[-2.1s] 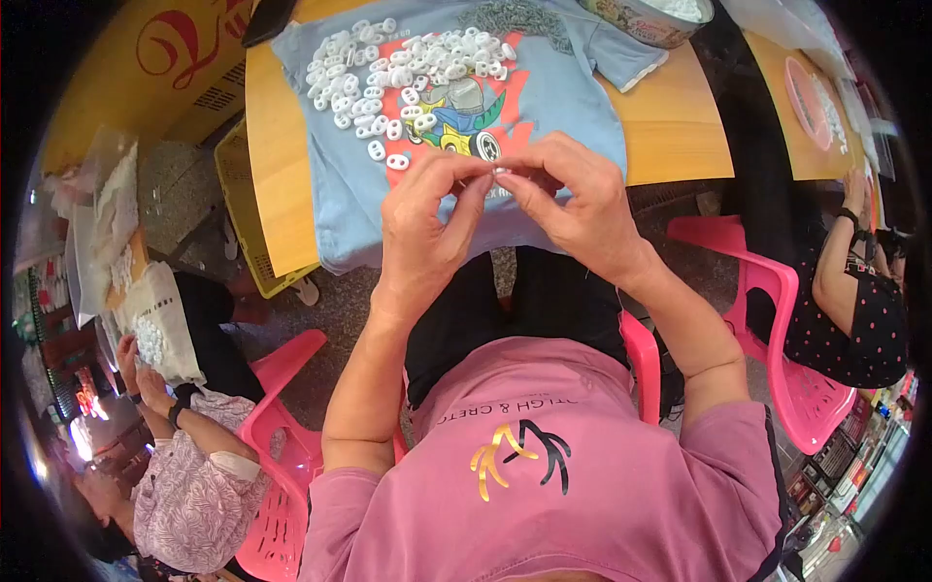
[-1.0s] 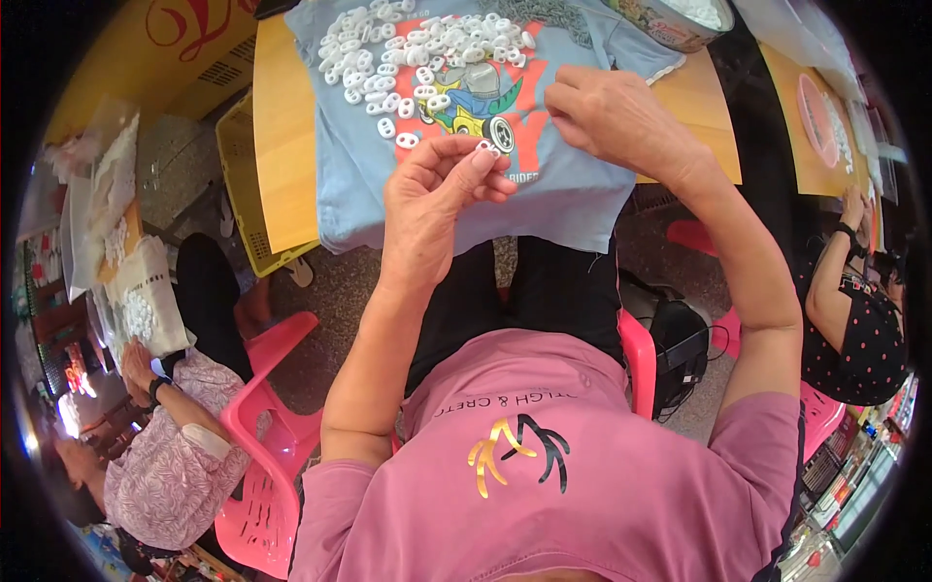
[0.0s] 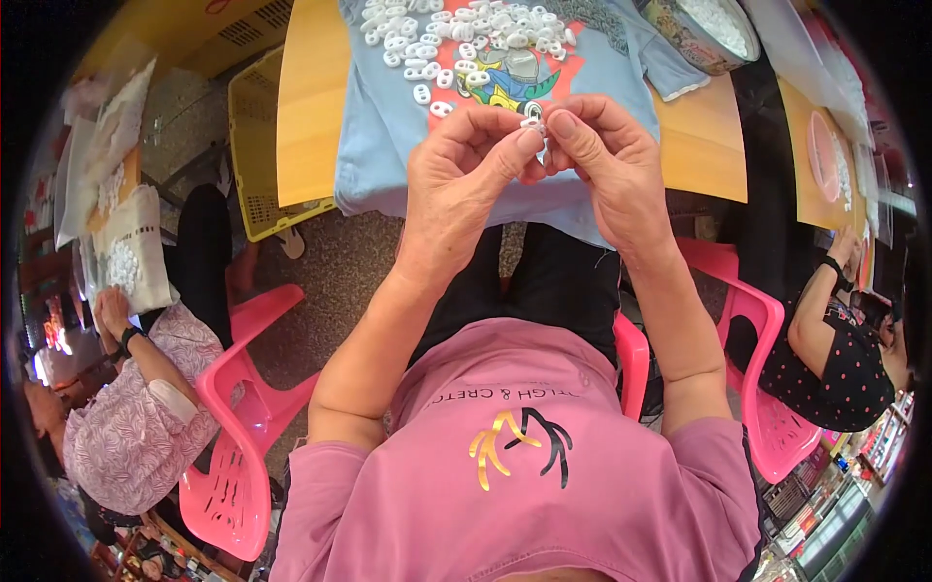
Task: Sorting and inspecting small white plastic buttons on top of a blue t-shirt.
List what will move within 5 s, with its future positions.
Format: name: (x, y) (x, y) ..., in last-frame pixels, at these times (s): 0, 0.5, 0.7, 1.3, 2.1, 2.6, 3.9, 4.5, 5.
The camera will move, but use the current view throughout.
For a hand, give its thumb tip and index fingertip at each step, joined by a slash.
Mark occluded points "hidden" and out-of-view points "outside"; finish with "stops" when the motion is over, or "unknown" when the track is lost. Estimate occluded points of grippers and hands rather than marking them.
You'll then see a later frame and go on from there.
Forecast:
small white plastic insert: (530, 125) (525, 121) (521, 118) (523, 170) (532, 176) (445, 132) (481, 120) (500, 121) (503, 121)
white oval two-hole button: (476, 77) (476, 77) (476, 77) (476, 77) (476, 77) (474, 77) (514, 113) (530, 109) (535, 109)
left hand: (531, 135)/(525, 126) (531, 131)/(525, 123) (526, 128)/(520, 123) (522, 178)/(517, 172) (530, 181)/(531, 178) (443, 139)/(446, 138) (482, 129)/(481, 117) (501, 126)/(499, 120) unknown
right hand: (562, 121)/(544, 113) (555, 118)/(539, 107) (545, 118)/(533, 107) (550, 178)/(560, 168) (551, 185)/(563, 180) (501, 86)/(498, 74) (528, 123)/(517, 93) (547, 123)/(532, 87) (551, 119)/(536, 88)

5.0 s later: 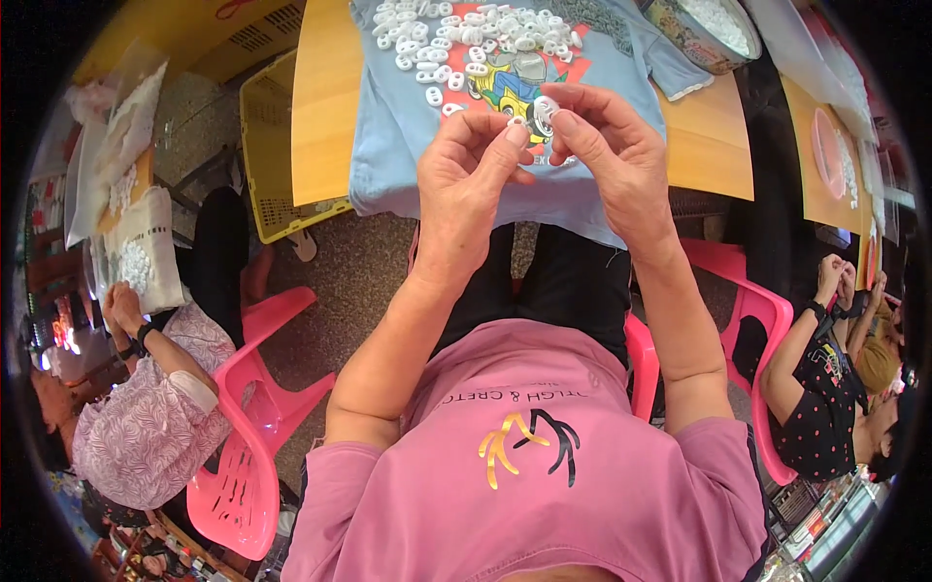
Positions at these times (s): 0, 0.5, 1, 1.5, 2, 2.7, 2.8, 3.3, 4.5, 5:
small white plastic insert: (515, 122) (518, 122) (524, 125) (524, 123) (534, 133) (524, 137) (523, 138) (504, 149) hidden hidden
white oval two-hole button: (546, 111) (545, 113) (537, 119) (535, 117) (544, 125) (535, 124) (532, 126) (510, 144) hidden hidden
right hand: (561, 120)/(547, 91) (565, 118)/(543, 91) (554, 129)/(541, 100) (548, 131)/(538, 101) (562, 131)/(543, 109) (555, 128)/(539, 80) (555, 130)/(540, 78) (535, 151)/(531, 75) (587, 67)/(593, 61) (571, 66)/(579, 62)

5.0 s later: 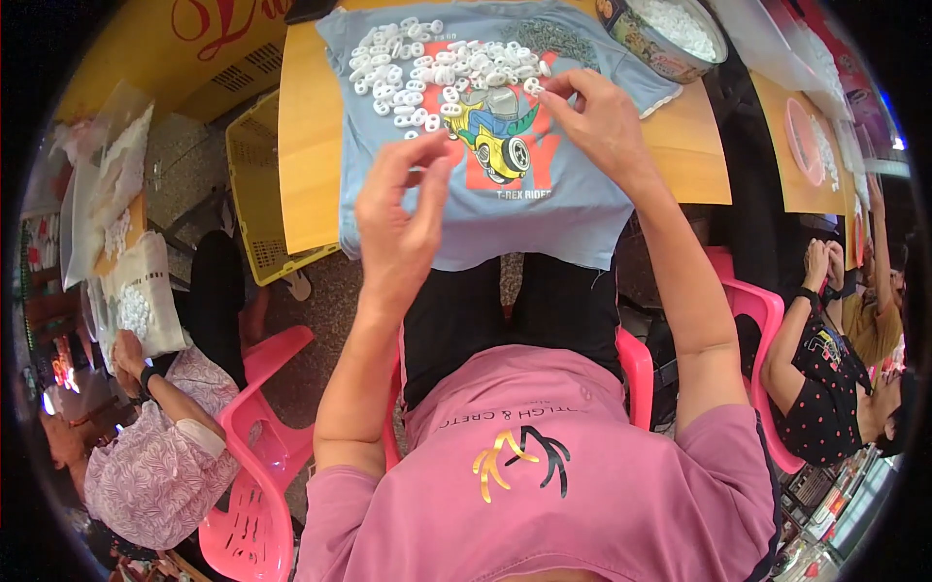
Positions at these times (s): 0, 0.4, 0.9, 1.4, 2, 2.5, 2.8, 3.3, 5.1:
small white plastic insert: hidden (537, 137) (537, 169) (555, 181) (530, 175) (528, 176) stops
left hand: (445, 165)/(445, 137) (526, 145)/(527, 129) (532, 177)/(535, 153) (541, 189)/(546, 170) (525, 187)/(522, 178) stops
right hand: (544, 96)/(551, 90) (547, 142)/(539, 147) (554, 175)/(547, 169) (573, 175)/(562, 174) (624, 134)/(624, 125) (620, 122)/(626, 114) (611, 112)/(615, 106) (558, 88)/(557, 80) (598, 82)/(599, 75)

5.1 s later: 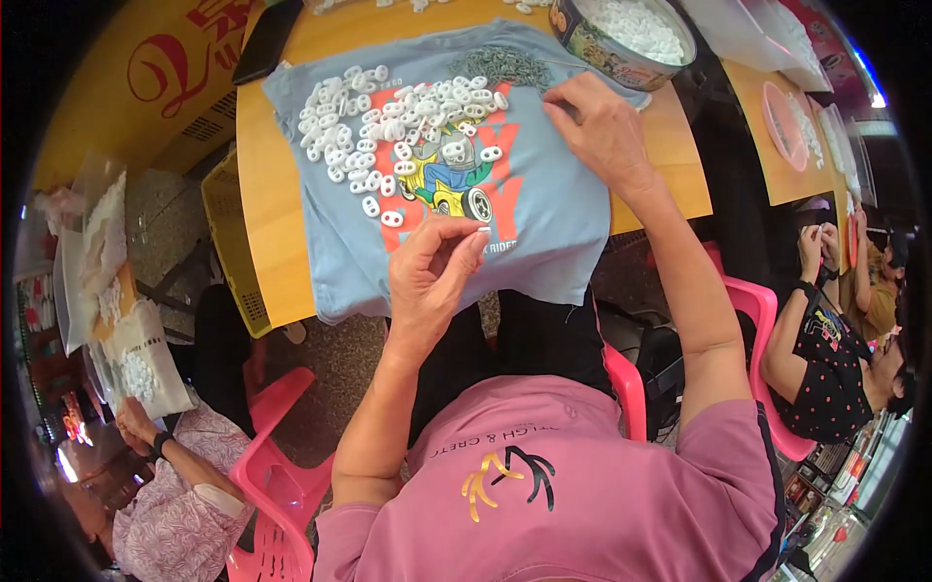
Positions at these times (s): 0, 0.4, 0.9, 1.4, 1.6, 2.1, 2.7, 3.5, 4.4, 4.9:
small white plastic insert: (484, 230) (484, 228) (483, 227) (480, 222) (480, 220) (449, 204) (458, 227) (482, 242) stops
tiny metal spring: hidden hidden hidden hidden hidden hidden (513, 189) (498, 236) (492, 231) (489, 229)
left hand: (480, 239)/(479, 229) (482, 239)/(483, 230) (482, 237)/(481, 227) (474, 233)/(475, 222) (478, 232)/(477, 221) (447, 214)/(449, 202) (455, 237)/(460, 225) (480, 257)/(480, 239) stops
right hand: (558, 105)/(558, 97) (562, 99)/(546, 76) (579, 114)/(566, 109) (520, 148)/(519, 140) (520, 142)/(518, 135) (528, 137)/(521, 130) (530, 175)/(516, 161) (518, 222)/(500, 219) (505, 236)/(495, 226) (503, 234)/(506, 223)

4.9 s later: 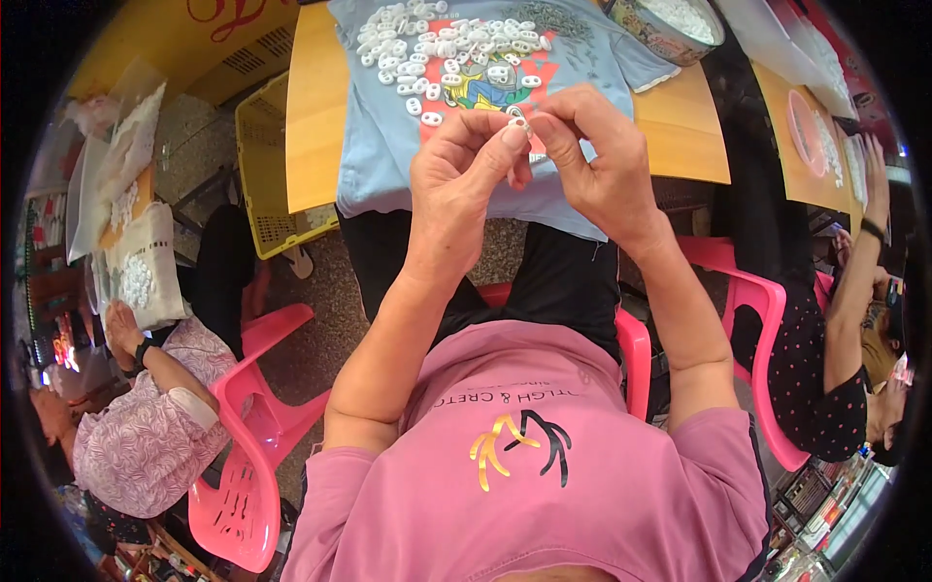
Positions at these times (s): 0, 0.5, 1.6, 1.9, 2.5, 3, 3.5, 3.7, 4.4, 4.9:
small white plastic insert: (517, 124) (514, 127) (532, 152) (520, 121) (487, 121) (515, 113) (517, 107) (516, 109) (521, 114) (523, 114)
white oval two-hole button: (532, 81) (532, 81) (532, 81) (532, 81) (538, 84) (540, 91) (536, 93) (533, 95) (539, 96) (542, 99)
left hand: (516, 131)/(516, 127) (517, 136)/(514, 135) (536, 161)/(531, 158) (517, 130)/(512, 126) (486, 127)/(485, 124) (515, 118)/(514, 118) (516, 114)/(516, 111) (516, 115)/(516, 114) (524, 119)/(517, 117) (526, 121)/(517, 119)
right hand: (540, 121)/(543, 116) (528, 126)/(535, 123) (548, 145)/(543, 148) (537, 115)/(529, 119) (537, 81)/(540, 72) (560, 90)/(549, 86) (557, 99)/(553, 97) (553, 98)/(548, 85) (553, 105)/(550, 86) (558, 109)/(552, 90)

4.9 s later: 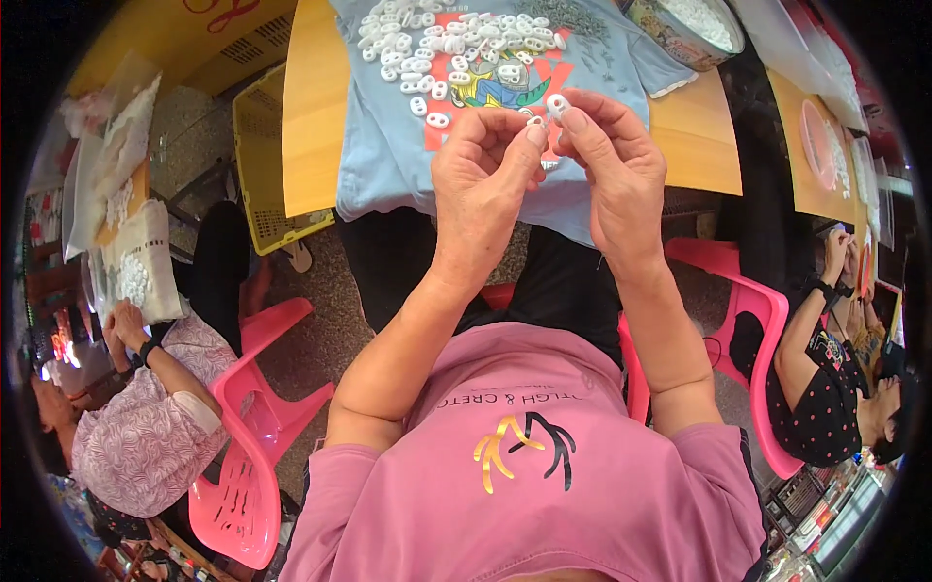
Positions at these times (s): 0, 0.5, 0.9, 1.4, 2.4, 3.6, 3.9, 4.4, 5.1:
small white plastic insert: (537, 122) (535, 122) (538, 122) (539, 126) (546, 133) (521, 158) (498, 155) (237, 151) hidden
white oval two-hole button: (558, 106) (559, 110) (559, 113) (558, 116) (554, 123) (524, 152) (498, 151) (237, 151) hidden
left hand: (541, 130)/(530, 127) (540, 129)/(529, 126) (542, 128)/(530, 124) (542, 133)/(532, 134) (542, 147)/(538, 125) (527, 171)/(556, 154) (505, 167)/(540, 157) (251, 149)/(239, 133) (485, 90)/(484, 73)
right hand: (574, 117)/(568, 96) (582, 118)/(564, 98) (581, 121)/(564, 101) (573, 130)/(569, 107) (573, 133)/(562, 117) (550, 165)/(559, 104) (531, 164)/(542, 101) (543, 80)/(543, 69) (533, 66)/(532, 62)

